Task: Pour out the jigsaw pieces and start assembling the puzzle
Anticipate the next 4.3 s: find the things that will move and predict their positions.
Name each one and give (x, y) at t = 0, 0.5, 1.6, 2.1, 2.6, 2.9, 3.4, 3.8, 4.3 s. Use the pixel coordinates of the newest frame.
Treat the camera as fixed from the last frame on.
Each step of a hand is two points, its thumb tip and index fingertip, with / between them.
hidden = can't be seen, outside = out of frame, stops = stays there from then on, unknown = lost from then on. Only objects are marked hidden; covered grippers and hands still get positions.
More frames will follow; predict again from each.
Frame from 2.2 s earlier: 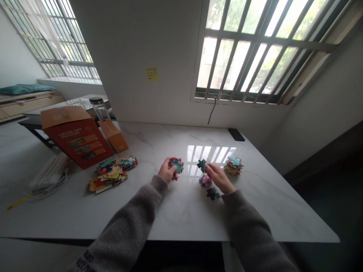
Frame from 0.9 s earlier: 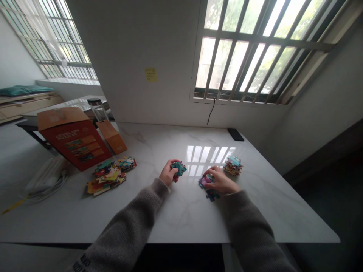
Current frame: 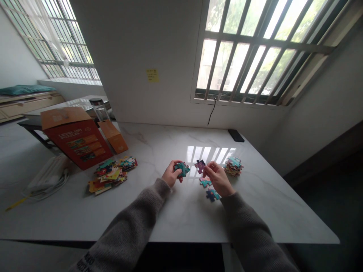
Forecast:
small stack of teal puzzle pieces: (181, 169) (181, 167) (188, 173) (191, 172) (224, 158) (234, 160) stops
pink puzzle piece: (200, 165) (198, 163) (192, 186) (192, 186) (192, 186) (192, 186) (192, 186) (192, 184) (169, 168)
left hand: (183, 169)/(181, 163) (183, 168)/(181, 161) (184, 169)/(181, 169) (185, 172)/(184, 167) (183, 171)/(185, 168) (182, 172)/(184, 167) (181, 172)/(182, 169) (192, 188)/(190, 181) (170, 164)/(166, 159)
right hand: (206, 166)/(208, 170) (203, 166)/(203, 159) (191, 173)/(188, 172) (193, 172)/(191, 167) (230, 158)/(227, 153) (242, 157)/(238, 155) (220, 166)/(214, 163) (202, 174)/(195, 171) (204, 172)/(198, 171)

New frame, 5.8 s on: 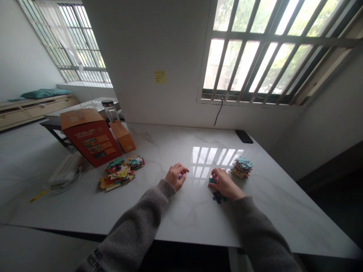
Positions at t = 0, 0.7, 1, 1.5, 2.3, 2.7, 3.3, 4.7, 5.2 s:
teal and pink puzzle piece: (213, 181) (194, 169) (191, 171) (193, 171) (242, 163) (244, 162) (244, 162) (244, 162) hidden
blue and green puzzle piece: (219, 197) (219, 197) (219, 197) (219, 197) (219, 197) (218, 195) (205, 190) (218, 167) (245, 161)
left hand: (184, 173)/(188, 173) (192, 172)/(191, 166) (187, 166)/(186, 166) (187, 166)/(187, 164) (186, 170)/(188, 169) (220, 201)/(213, 189) (203, 193)/(202, 185) (193, 165)/(194, 165) (192, 167)/(194, 166)
right hand: (211, 182)/(212, 177) (200, 169)/(198, 164) (195, 175)/(194, 168) (198, 179)/(196, 174) (244, 168)/(242, 164) (219, 183)/(214, 178) (218, 186)/(219, 181) (223, 174)/(223, 167) (251, 165)/(254, 160)

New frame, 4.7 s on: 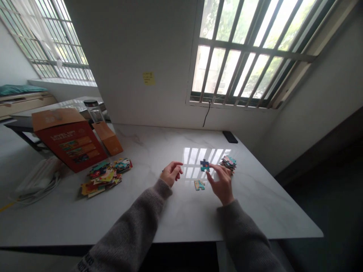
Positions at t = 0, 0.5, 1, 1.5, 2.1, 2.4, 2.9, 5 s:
blue and green puzzle piece: (205, 165) (229, 159) (229, 160) (229, 160) (229, 160) (229, 160) (229, 160) hidden
green and tan puzzle piece: (200, 185) (200, 185) (200, 184) (191, 178) (178, 171) (174, 171) (170, 172) hidden
small stack of pink and purple puzzle pieces: (168, 175) (168, 175) (168, 175) (170, 175) (170, 176) (171, 176) (169, 175) (121, 161)
left hand: (181, 165)/(183, 165) (180, 167)/(182, 166) (161, 165)/(162, 163) (171, 177)/(172, 168) (165, 176)/(169, 170) (165, 171)/(170, 166) (172, 177)/(169, 172) (116, 154)/(119, 151)
right hand: (210, 172)/(210, 166) (235, 163)/(237, 158) (201, 186)/(201, 181) (194, 178)/(191, 173) (181, 168)/(178, 164) (178, 168)/(176, 163) (174, 174)/(173, 168) (177, 173)/(175, 164)

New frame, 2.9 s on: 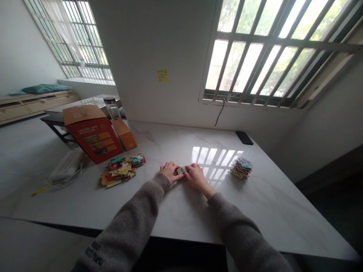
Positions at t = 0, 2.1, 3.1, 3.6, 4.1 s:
small stack of pink and purple puzzle pieces: (180, 173) (136, 156) stops
bunch of red and yellow puzzle pieces: (121, 174) (121, 174) (121, 173) (121, 174) (129, 181)
left hand: (183, 175)/(180, 170) (131, 150)/(134, 147) (131, 173)/(124, 165) (124, 178)/(127, 168) (134, 186)/(136, 174)

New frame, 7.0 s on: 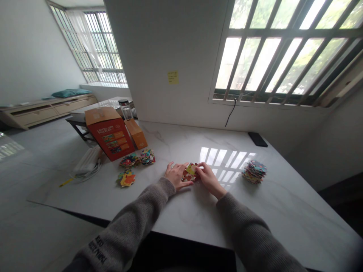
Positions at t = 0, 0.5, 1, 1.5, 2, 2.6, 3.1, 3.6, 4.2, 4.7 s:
bunch of red and yellow puzzle pieces: (188, 174) (176, 169) (170, 166) (170, 166) (174, 166) (170, 165) stops
yellow and peach puzzle piece: (191, 169) (199, 172) (199, 180) (196, 181) (196, 181) (196, 181) (196, 181) (196, 181) (196, 183) (198, 187)
cream and orange puzzle piece: hidden (179, 167) (177, 164) (178, 164) (179, 164) (198, 168) (198, 174) (205, 176) (217, 189) (210, 189)
left hand: (193, 183)/(189, 164) (181, 173)/(180, 160) (200, 186)/(199, 177) (186, 168)/(187, 166) (179, 172)/(176, 164) (189, 172)/(189, 167) (199, 170)/(195, 170) (195, 171)/(197, 170) (197, 188)/(199, 182) (200, 194)/(203, 186)
right hand: (196, 166)/(198, 168) (202, 167)/(202, 165) (203, 176)/(203, 177) (208, 174)/(203, 174) (183, 171)/(183, 168) (197, 175)/(196, 161) (199, 181)/(199, 170) (207, 183)/(207, 173) (223, 195)/(221, 182) (217, 195)/(208, 185)

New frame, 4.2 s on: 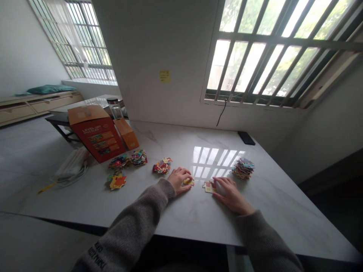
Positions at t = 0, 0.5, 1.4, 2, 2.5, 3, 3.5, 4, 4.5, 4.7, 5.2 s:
cream and orange puzzle piece: (209, 187) (202, 187) (200, 186) (210, 192) stops
pale yellow and brown puzzle piece: hidden hidden hidden hidden (168, 161) (172, 156) (186, 166) (191, 165) (191, 173) (189, 167) (197, 184)
left hand: (190, 187)/(191, 181) (192, 192)/(195, 185) (191, 193)/(194, 185) (177, 176)/(178, 171) (169, 170)/(165, 160) (167, 166)/(165, 163) (167, 158)/(169, 156) (190, 165)/(191, 167) (193, 173)/(189, 175) (190, 169)/(189, 167) (198, 189)/(200, 179)
right hand: (215, 192)/(212, 180) (208, 192)/(200, 183) (205, 191)/(199, 180) (212, 188)/(208, 182) (176, 165)/(171, 160) (176, 156)/(173, 158) (192, 167)/(192, 168) (196, 167)/(194, 162) (197, 168)/(192, 164) (199, 167)/(195, 164) (210, 175)/(205, 173)

